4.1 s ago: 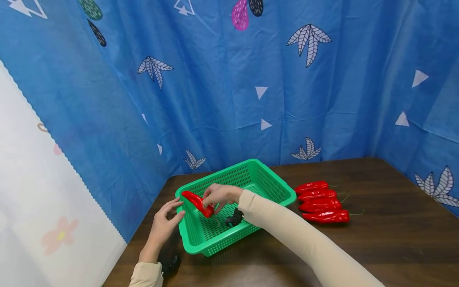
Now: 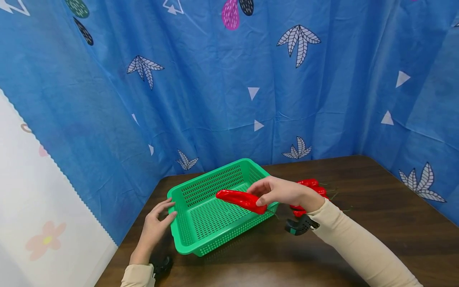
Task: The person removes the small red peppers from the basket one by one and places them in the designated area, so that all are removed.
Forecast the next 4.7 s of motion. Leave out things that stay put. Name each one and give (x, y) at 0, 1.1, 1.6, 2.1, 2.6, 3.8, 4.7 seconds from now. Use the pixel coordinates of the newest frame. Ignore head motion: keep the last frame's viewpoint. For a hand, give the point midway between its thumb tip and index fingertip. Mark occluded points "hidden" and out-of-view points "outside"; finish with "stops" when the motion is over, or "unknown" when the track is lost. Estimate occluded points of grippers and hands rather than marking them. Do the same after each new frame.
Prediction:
red chili pepper: (242, 200) (274, 209) (289, 214) (304, 216) (312, 220) (320, 226) (321, 228)
right hand: (251, 203) (284, 211) (300, 216) (316, 216) (324, 221) (330, 227) (334, 228)

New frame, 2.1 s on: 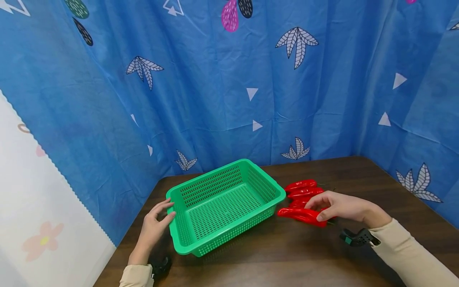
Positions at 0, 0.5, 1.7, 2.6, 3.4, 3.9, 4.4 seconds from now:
red chili pepper: (303, 216) (311, 220) (318, 226) stops
right hand: (314, 216) (322, 221) (329, 227) (332, 227) stops

